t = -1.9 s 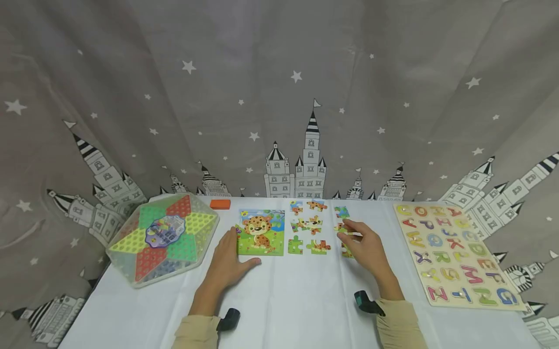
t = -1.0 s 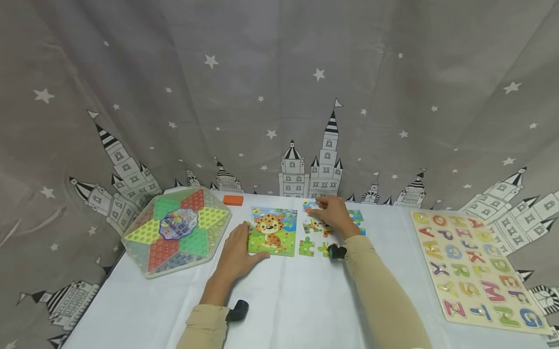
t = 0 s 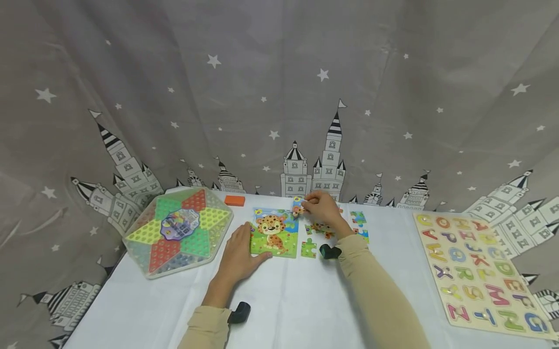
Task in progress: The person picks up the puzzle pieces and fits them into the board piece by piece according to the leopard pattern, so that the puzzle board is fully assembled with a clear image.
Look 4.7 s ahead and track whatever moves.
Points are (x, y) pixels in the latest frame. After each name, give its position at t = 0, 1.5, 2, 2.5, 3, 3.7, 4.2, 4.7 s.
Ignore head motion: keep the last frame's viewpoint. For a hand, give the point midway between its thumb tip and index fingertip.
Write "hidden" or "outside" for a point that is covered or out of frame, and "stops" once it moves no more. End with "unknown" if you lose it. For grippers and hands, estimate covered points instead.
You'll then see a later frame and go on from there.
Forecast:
blue corner puzzle piece with bee: (299, 207) (261, 216) stops
leopard forehead puzzle piece: (333, 209) (333, 209) (332, 208) (330, 208) (321, 204) (277, 215) stops
right hand: (292, 203) (255, 218) (300, 205) (324, 207) (315, 201) (268, 212) stops

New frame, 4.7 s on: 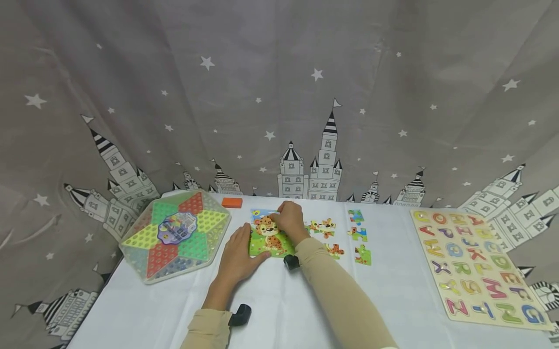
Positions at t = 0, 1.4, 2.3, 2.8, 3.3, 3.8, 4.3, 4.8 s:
blue-green corner puzzle piece: (355, 216) (355, 216) (356, 215) (358, 213) (310, 214) (289, 218) stops
right hand: (264, 214) (267, 210) (343, 214) (346, 208) (298, 208) (277, 214) stops

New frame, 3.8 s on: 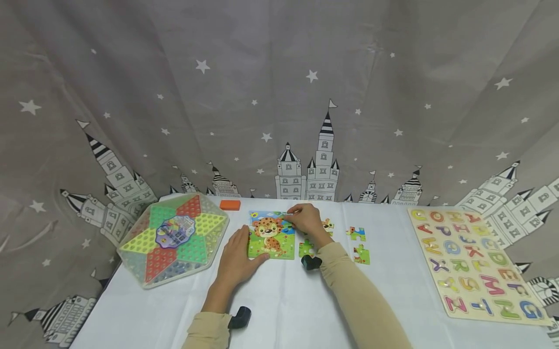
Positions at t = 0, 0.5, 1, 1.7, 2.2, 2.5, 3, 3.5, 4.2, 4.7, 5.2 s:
leopard cheek puzzle piece: (310, 228) (310, 228) (310, 228) (310, 228) (310, 228) (310, 228) (310, 228) (309, 227) (280, 228) (257, 231) (257, 231)
right hand: (275, 215) (275, 217) (276, 217) (275, 216) (279, 222) (282, 218) (307, 222) (302, 226) (276, 224) (251, 228) (252, 227)

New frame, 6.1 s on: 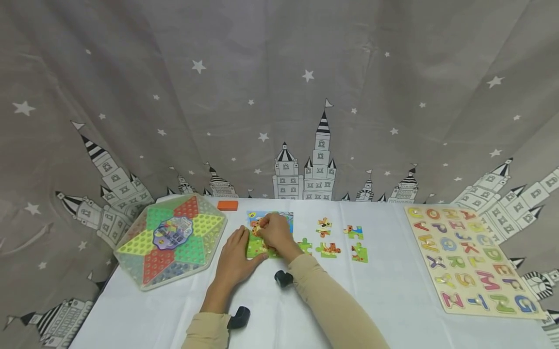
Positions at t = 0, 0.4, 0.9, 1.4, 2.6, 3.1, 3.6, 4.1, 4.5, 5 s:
leopard face puzzle piece: (324, 227) (324, 226) (324, 226) (323, 225) (272, 230) stops
right hand: (249, 230) (284, 223) (313, 223) (312, 227) (265, 224) (258, 227) (259, 227) (260, 228) (259, 229) (286, 217)

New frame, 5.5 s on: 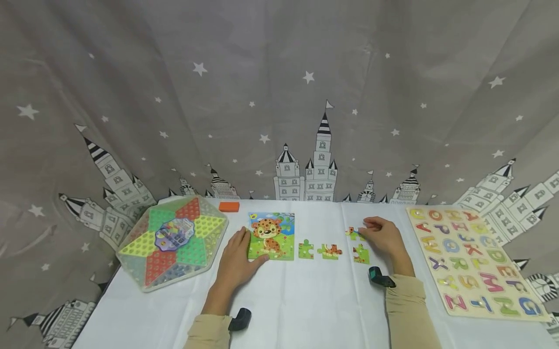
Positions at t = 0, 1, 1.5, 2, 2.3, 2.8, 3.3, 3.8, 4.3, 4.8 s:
blue and green edge puzzle piece: (354, 234) (351, 231) (320, 230) (287, 234) stops
right hand: (350, 225) (347, 228) (316, 224) (281, 226) (275, 228) (277, 229) (275, 229) stops

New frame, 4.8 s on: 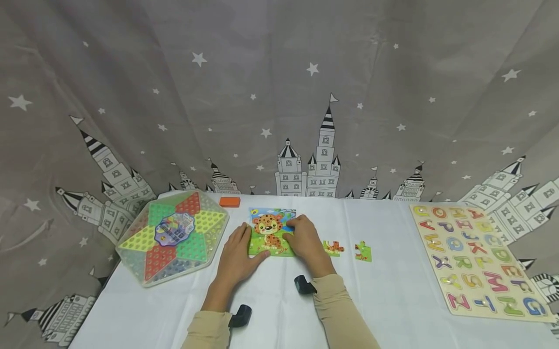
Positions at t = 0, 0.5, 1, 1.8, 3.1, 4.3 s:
green grass corner puzzle piece: (306, 248) (306, 248) (308, 246) (266, 242) (254, 245) (255, 245)
right hand: (275, 228) (301, 228) (295, 246) (255, 232) (242, 236) (313, 237)

